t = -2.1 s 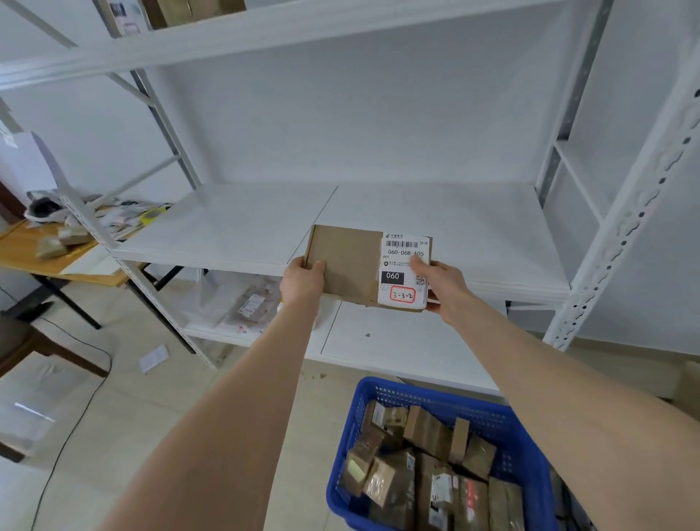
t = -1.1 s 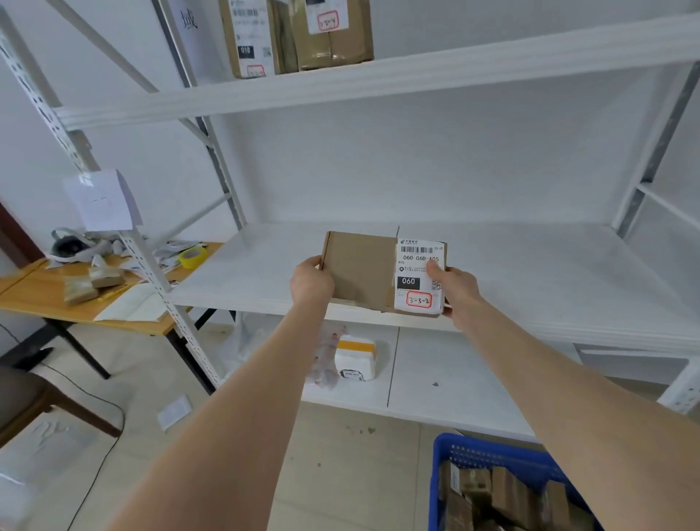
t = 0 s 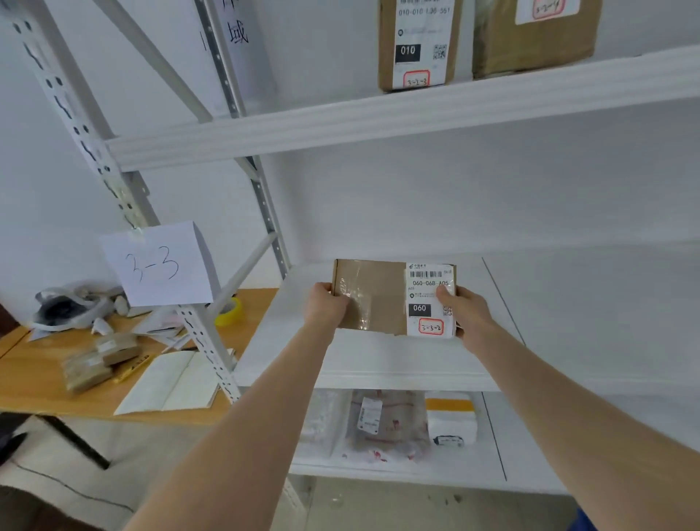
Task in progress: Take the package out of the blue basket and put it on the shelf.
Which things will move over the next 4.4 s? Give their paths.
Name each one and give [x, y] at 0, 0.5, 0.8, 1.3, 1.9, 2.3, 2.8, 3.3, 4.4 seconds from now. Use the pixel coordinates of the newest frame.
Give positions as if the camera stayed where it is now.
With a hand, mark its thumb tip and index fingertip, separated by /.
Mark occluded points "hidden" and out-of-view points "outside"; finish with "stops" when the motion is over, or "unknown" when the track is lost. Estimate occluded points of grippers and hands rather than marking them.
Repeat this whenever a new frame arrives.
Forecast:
flat cardboard box with 060 label: [394, 298] [347, 296] [340, 294] [368, 299] [402, 321] [422, 330] [423, 333] [423, 329] [420, 310]
left hand: [346, 300]/[337, 290] [307, 297]/[306, 286] [300, 289]/[295, 281] [326, 291]/[325, 288] [357, 327]/[358, 319] [376, 344]/[379, 334] [385, 342]/[386, 341] [380, 343]/[380, 339] [383, 327]/[383, 322]
right hand: [437, 289]/[435, 284] [393, 291]/[393, 284] [386, 287]/[386, 279] [413, 295]/[418, 289] [444, 324]/[440, 315] [464, 339]/[460, 327] [470, 350]/[468, 338] [475, 351]/[468, 338] [466, 332]/[461, 319]

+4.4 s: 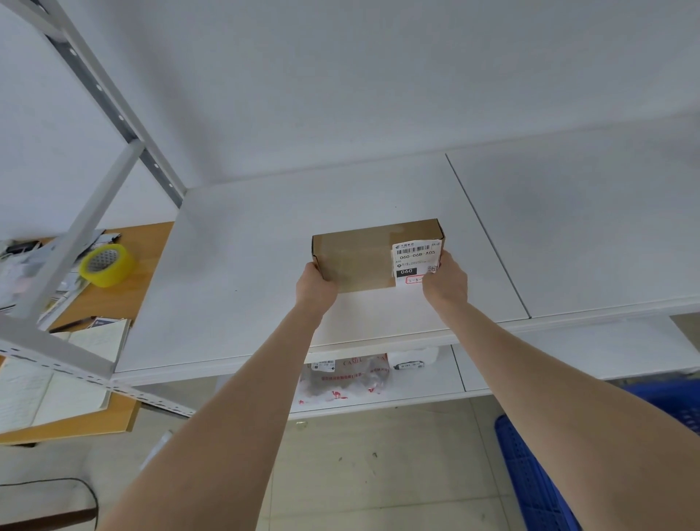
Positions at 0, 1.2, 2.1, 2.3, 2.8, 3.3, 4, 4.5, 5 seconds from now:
tall flat cardboard box with 010 label: hidden [637, 425] [637, 425] [637, 425] [637, 425] [633, 420] outside outside outside
left hand: [327, 281]/[326, 271] [563, 380]/[541, 348] outside outside [699, 456]/[676, 433] [640, 458]/[620, 438] outside/[687, 445] outside outside
right hand: [440, 275]/[431, 255] [605, 388]/[630, 349] outside outside outside [629, 436]/[635, 430] outside outside outside

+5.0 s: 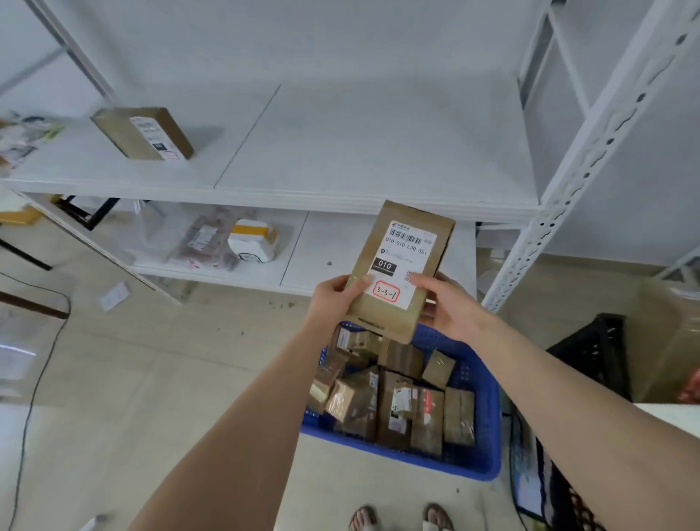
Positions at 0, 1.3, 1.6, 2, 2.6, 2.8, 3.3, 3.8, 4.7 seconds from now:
tall flat cardboard box with 010 label: [400, 269] [290, 219] [250, 201] [200, 164] [176, 148] [175, 144] [160, 151] [184, 134] [319, 117]
left hand: [370, 275]/[362, 278] [250, 234]/[263, 222] [204, 219]/[224, 211] [152, 177]/[173, 175] [138, 162]/[155, 164] [146, 153]/[153, 153] [135, 156]/[147, 159] [151, 140]/[168, 135] [284, 136]/[294, 117]
right hand: [405, 280]/[405, 274] [300, 233]/[314, 221] [257, 215]/[275, 205] [206, 177]/[222, 169] [178, 160]/[194, 152] [173, 154]/[190, 149] [152, 159]/[172, 159] [177, 145]/[198, 142] [328, 137]/[333, 117]

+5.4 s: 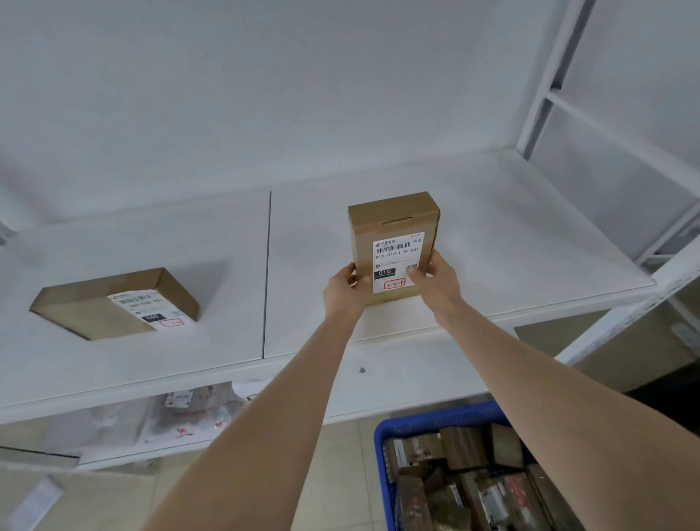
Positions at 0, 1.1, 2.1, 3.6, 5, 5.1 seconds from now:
tall flat cardboard box with 010 label: [394, 247] [399, 255] [386, 230] stops
left hand: [363, 278]/[356, 262] [369, 283]/[376, 283] [360, 259]/[366, 258] [350, 286]/[335, 263] [503, 493]/[468, 452] [516, 516]/[480, 480]
right hand: [411, 270]/[410, 253] [429, 280]/[425, 264] [416, 256]/[413, 241] [424, 273]/[443, 246] [556, 452]/[542, 401] [562, 474]/[547, 423]

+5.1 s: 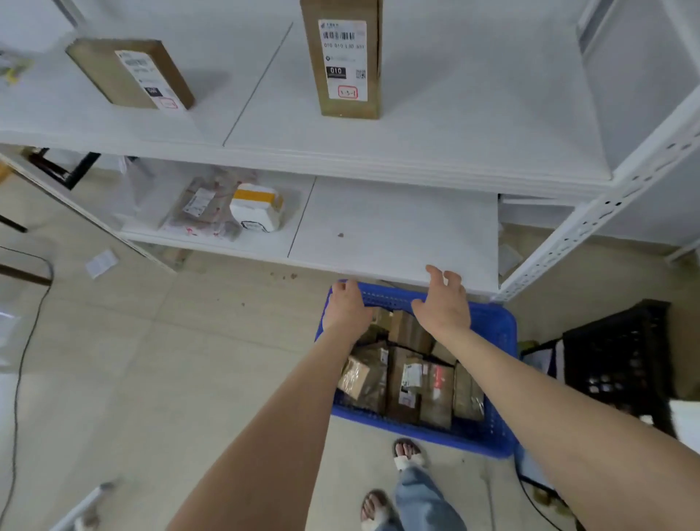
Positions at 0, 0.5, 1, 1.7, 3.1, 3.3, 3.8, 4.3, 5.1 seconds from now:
small taped cardboard box with 010 label: [357, 376] [357, 376] [361, 374] [397, 332] [420, 174] [424, 151] [405, 116] [281, 129] [177, 56]
left hand: [364, 307]/[355, 283] [377, 355]/[370, 340] [368, 361]/[359, 359] [393, 333]/[377, 317] [388, 172]/[386, 164] [389, 152]/[386, 144] [368, 112]/[366, 107] [251, 129]/[266, 116] [154, 44]/[172, 56]
right hand: [418, 297]/[429, 264] [394, 339]/[409, 320] [370, 364]/[368, 376] [391, 313]/[394, 332] [426, 193]/[434, 173] [432, 172]/[439, 150] [416, 140]/[429, 114] [298, 155]/[327, 124] [206, 84]/[233, 57]

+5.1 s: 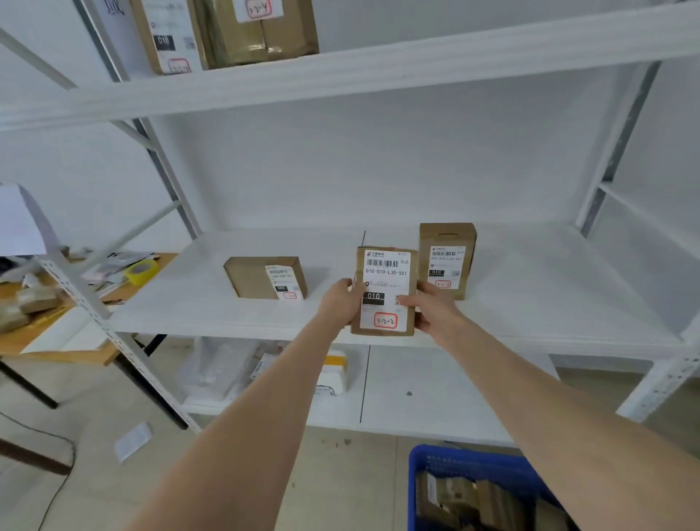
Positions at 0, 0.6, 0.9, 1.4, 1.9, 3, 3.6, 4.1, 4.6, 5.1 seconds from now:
small taped cardboard box with 010 label: [385, 290] [265, 207] [227, 189] [134, 132] [40, 53] outside [61, 29] [70, 32] [87, 32] [104, 33]
left hand: [363, 282]/[358, 283] [240, 195]/[253, 201] [199, 175]/[215, 183] [90, 114]/[122, 124] outside/[33, 53] outside [37, 37]/[52, 25] [48, 44]/[64, 38] [66, 48]/[80, 41] [82, 49]/[90, 43]
right hand: [397, 304]/[404, 282] [269, 207]/[290, 204] [230, 188]/[253, 183] [134, 127]/[165, 120] [37, 47]/[69, 38] outside [78, 23]/[81, 22] [80, 26]/[94, 24] [105, 30]/[116, 42] [133, 38]/[144, 47]

